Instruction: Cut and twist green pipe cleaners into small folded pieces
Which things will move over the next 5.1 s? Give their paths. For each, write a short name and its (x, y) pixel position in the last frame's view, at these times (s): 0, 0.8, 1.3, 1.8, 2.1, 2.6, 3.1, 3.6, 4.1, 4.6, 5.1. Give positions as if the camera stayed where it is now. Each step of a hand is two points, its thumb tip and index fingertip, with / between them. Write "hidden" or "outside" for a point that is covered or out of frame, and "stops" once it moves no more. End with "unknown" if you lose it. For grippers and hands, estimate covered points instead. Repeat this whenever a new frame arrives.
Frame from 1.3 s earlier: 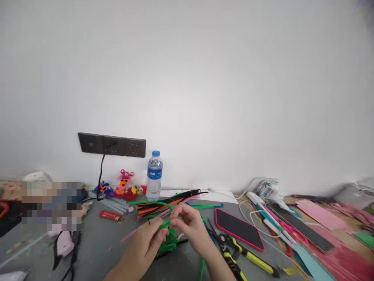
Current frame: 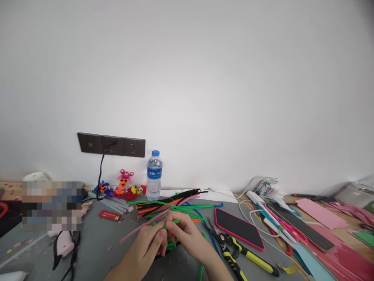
short folded green pipe cleaner: (168, 225) (164, 222) (158, 218) (157, 216) (157, 215) (160, 216) (155, 212) (154, 212) (155, 214) (155, 216) (159, 228)
left hand: (166, 228)/(165, 253) (163, 223)/(161, 246) (157, 213)/(155, 230) (152, 213)/(151, 226) (151, 210)/(150, 223) (154, 212)/(154, 227) (159, 213)/(157, 215) (159, 214)/(157, 215) (161, 215)/(159, 217) (163, 218)/(158, 222) (166, 233)/(159, 232)
right hand: (167, 221)/(171, 234) (167, 211)/(169, 233) (160, 219)/(161, 237) (164, 217)/(164, 222) (160, 222)/(162, 220) (164, 216)/(164, 218) (164, 220)/(165, 225) (162, 221)/(164, 226) (165, 221)/(166, 225) (166, 220)/(166, 224) (166, 238)/(171, 234)

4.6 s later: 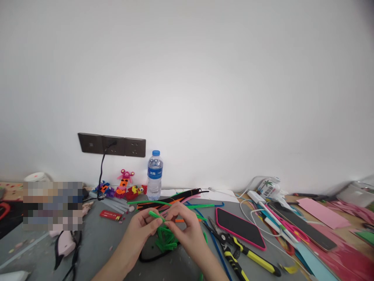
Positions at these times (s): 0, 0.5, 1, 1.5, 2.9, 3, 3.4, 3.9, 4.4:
short folded green pipe cleaner: (156, 216) (160, 228) (166, 248) (171, 253) (166, 235) (165, 234) (165, 227) (164, 220) (165, 218)
left hand: (164, 218)/(159, 222) (167, 233)/(160, 232) (176, 265)/(167, 254) (179, 274)/(174, 260) (170, 221)/(168, 241) (167, 218)/(167, 238) (166, 218)/(167, 237) (167, 219)/(166, 234) (166, 219)/(164, 234)
right hand: (167, 220)/(167, 224) (167, 238)/(172, 234) (178, 276)/(172, 246) outside/(176, 253) (167, 236)/(169, 236) (166, 233)/(168, 235) (167, 221)/(166, 224) (167, 220)/(164, 220) (169, 219)/(163, 224)

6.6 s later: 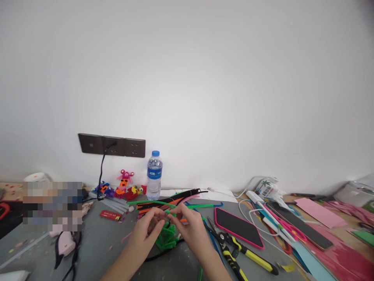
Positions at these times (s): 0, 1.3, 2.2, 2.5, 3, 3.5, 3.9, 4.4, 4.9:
short folded green pipe cleaner: (168, 218) (164, 223) (163, 222) (168, 224) (169, 223) (162, 215) (162, 215) (158, 210) (159, 210)
green pipe cleaner length: (201, 274) (201, 274) (201, 274) (201, 274) (196, 269) (193, 264) (187, 252) (181, 237) (192, 197)
left hand: (164, 219)/(167, 220) (168, 224)/(168, 226) (164, 221)/(165, 224) (165, 224)/(164, 225) (164, 223)/(164, 224) (159, 215)/(158, 216) (160, 216)/(159, 216) (156, 210)/(155, 210) (156, 212)/(156, 211)
right hand: (171, 215)/(171, 218) (166, 221)/(171, 229) (185, 219)/(188, 225) (196, 258)/(195, 252) (195, 256)/(191, 251) (193, 262)/(188, 260) (198, 247)/(185, 246) (198, 252)/(193, 254) (197, 206)/(192, 203)

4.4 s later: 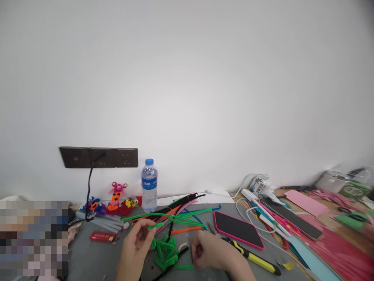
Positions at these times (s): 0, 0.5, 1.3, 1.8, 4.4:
short folded green pipe cleaner: (156, 226) (157, 226) (158, 227) (160, 229) (168, 228)
green pipe cleaner length: (185, 267) (193, 212) (195, 208) (201, 213) hidden
left hand: (154, 228)/(152, 226) (155, 230)/(154, 227) (156, 230)/(155, 230) (157, 231)/(157, 231) (162, 229)/(165, 231)
right hand: (202, 266)/(197, 271) (197, 215)/(191, 212) (192, 215)/(189, 213) (200, 199)/(194, 195) unknown

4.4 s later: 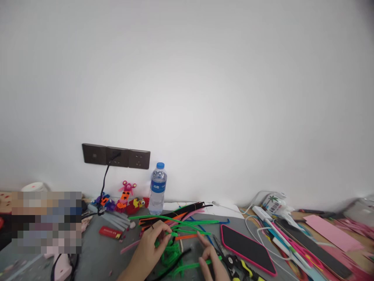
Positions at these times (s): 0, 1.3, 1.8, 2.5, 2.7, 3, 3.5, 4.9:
short folded green pipe cleaner: (174, 234) (173, 233) (173, 232) (173, 223) (171, 223) (170, 222) (168, 223) (167, 226)
green pipe cleaner length: hidden hidden (193, 217) (193, 217) (193, 217) (188, 210) (183, 215) (183, 212)
left hand: (168, 233)/(171, 237) (169, 235)/(168, 241) (168, 234)/(168, 239) (168, 226)/(169, 231) (167, 224)/(167, 229) (164, 222)/(165, 226) (164, 223)/(166, 225) (165, 227)/(163, 232)

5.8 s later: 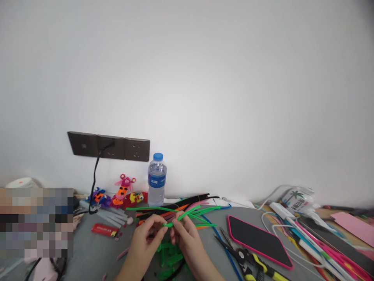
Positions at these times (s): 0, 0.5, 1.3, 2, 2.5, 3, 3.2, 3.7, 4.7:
green pipe cleaner length: (186, 213) (184, 218) (187, 213) (186, 220) (186, 221) (187, 221) (186, 219) (184, 219) (188, 216)
right hand: (174, 218)/(174, 220) (184, 212)/(182, 201) (192, 209)/(186, 212) (175, 219)/(180, 223) (174, 220)/(177, 221) (174, 220)/(174, 223) stops

